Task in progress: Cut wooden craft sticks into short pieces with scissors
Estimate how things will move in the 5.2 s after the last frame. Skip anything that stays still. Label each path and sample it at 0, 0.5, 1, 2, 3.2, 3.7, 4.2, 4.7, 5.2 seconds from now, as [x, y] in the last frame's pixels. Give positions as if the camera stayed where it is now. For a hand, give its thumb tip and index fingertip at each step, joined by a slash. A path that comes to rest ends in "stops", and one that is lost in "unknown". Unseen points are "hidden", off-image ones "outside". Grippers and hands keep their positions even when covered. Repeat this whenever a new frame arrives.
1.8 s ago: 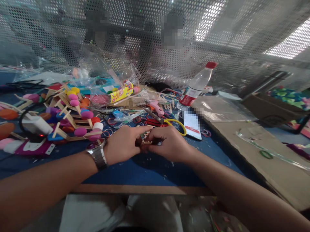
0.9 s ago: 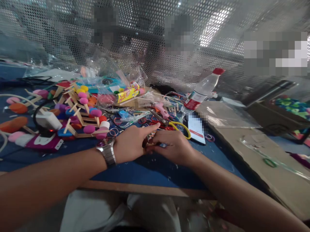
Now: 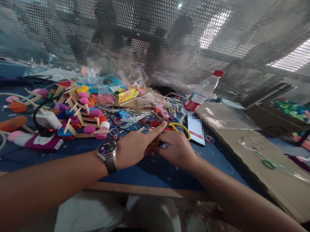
left hand: [151, 147]/[163, 122] [148, 145]/[170, 123] [151, 147]/[166, 115] [148, 132]/[155, 134] [158, 151]/[146, 151] [156, 149]/[147, 148] [150, 146]/[146, 147] [153, 146]/[144, 147] [152, 147]/[143, 149]
right hand: [148, 143]/[150, 148] [149, 143]/[148, 145] [149, 143]/[147, 145] [151, 141]/[153, 141] [152, 142]/[153, 144] [150, 142]/[153, 144] [149, 146]/[151, 145] [148, 144]/[150, 141] [148, 147]/[147, 133]

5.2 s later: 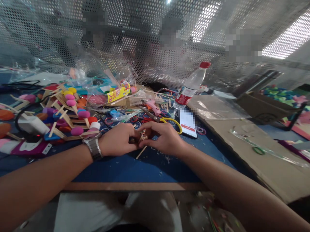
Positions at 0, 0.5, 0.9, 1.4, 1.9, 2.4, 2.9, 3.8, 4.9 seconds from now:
small bunch of wooden craft sticks: [142, 135] [146, 135] [148, 132] [148, 135] [148, 132] [147, 129] [147, 130] [134, 110] [140, 121]
left hand: [142, 145]/[134, 148] [139, 143]/[134, 145] [146, 145]/[143, 141] [146, 148]/[142, 146] [145, 143]/[141, 143] [144, 138]/[143, 142] [145, 138]/[143, 140] [140, 116]/[138, 121] [147, 124]/[144, 133]
right hand: [139, 145]/[137, 132] [144, 131]/[147, 118] [145, 128]/[147, 118] [142, 134]/[146, 122] [143, 130]/[148, 120] [144, 133]/[147, 124] [144, 131]/[150, 129] [165, 129]/[157, 116] [140, 138]/[151, 123]

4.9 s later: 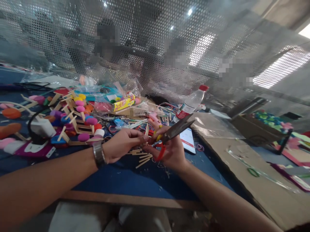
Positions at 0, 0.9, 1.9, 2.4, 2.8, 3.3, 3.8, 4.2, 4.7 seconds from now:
scissors with red and yellow handles: [165, 137] [158, 143] [159, 144] [165, 133] [165, 136] [161, 137] [164, 142] [162, 143] [161, 144]
small bunch of wooden craft sticks: [147, 132] [145, 136] [144, 136] [145, 139] [145, 138] [146, 138] [144, 136] stops
left hand: [154, 136]/[149, 144] [153, 139]/[147, 141] [152, 137]/[145, 140] [154, 144]/[148, 143] [152, 142]/[147, 141] [151, 145]/[150, 143] [147, 143]/[146, 141] [145, 141]/[148, 141] [144, 141]/[146, 143]
right hand: [145, 149]/[157, 135] [143, 153]/[152, 139] [144, 152]/[155, 139] [161, 139]/[154, 130] [165, 140]/[153, 134] [150, 145]/[152, 136] [155, 148]/[153, 135] [156, 149]/[151, 137] [155, 149]/[151, 140]

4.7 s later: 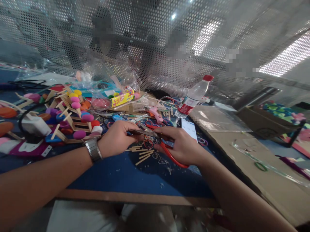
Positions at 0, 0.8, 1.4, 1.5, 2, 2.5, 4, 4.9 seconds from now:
scissors with red and yellow handles: [160, 140] [159, 141] [165, 143] [165, 143] [166, 138] [167, 137] [158, 141] [157, 143]
small bunch of wooden craft sticks: [141, 133] [142, 135] [146, 134] [146, 135] [147, 132] [146, 127] [144, 130] [145, 127]
left hand: [142, 137]/[145, 140] [144, 139]/[148, 141] [148, 140]/[149, 140] [149, 140]/[150, 141] [148, 141]/[147, 141] [143, 150]/[144, 145] [144, 131]/[150, 132] [143, 129]/[144, 133]
right hand: [154, 146]/[150, 136] [160, 145]/[150, 137] [159, 150]/[152, 143] [159, 150]/[153, 145] [160, 148]/[152, 139] [159, 143]/[155, 137] [153, 144]/[148, 137] [149, 158]/[146, 142]

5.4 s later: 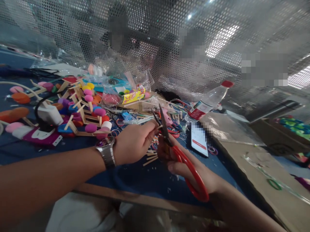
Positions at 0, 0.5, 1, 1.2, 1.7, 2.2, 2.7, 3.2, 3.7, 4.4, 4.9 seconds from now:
left hand: [156, 131]/[156, 134] [156, 131]/[154, 136] [156, 130]/[151, 137] [157, 130]/[152, 133] [152, 130]/[154, 132] [157, 131]/[158, 138] [158, 130]/[158, 135] [157, 131]/[164, 135] [158, 131]/[166, 135] stops
right hand: [168, 167]/[157, 148] [167, 167]/[155, 148] [167, 166]/[153, 145] [165, 163]/[153, 139] [161, 162]/[155, 138] [163, 159]/[155, 135] [164, 158]/[156, 135] [160, 157]/[156, 137] [161, 157]/[158, 141] [164, 158]/[158, 140] [162, 157]/[159, 143]

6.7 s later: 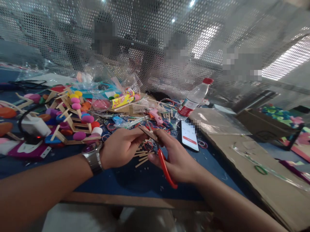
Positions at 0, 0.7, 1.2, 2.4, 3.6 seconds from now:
scissors with red and yellow handles: [159, 150] [158, 152] [159, 154] [155, 142] [157, 143]
left hand: [145, 136]/[154, 137] [145, 142]/[154, 145] [148, 143]/[157, 148] [144, 134]/[154, 138] [144, 133]/[155, 137]
right hand: [147, 153]/[147, 135] [151, 152]/[149, 145] [156, 154]/[156, 151] [151, 151]/[152, 135] [155, 157]/[153, 139]

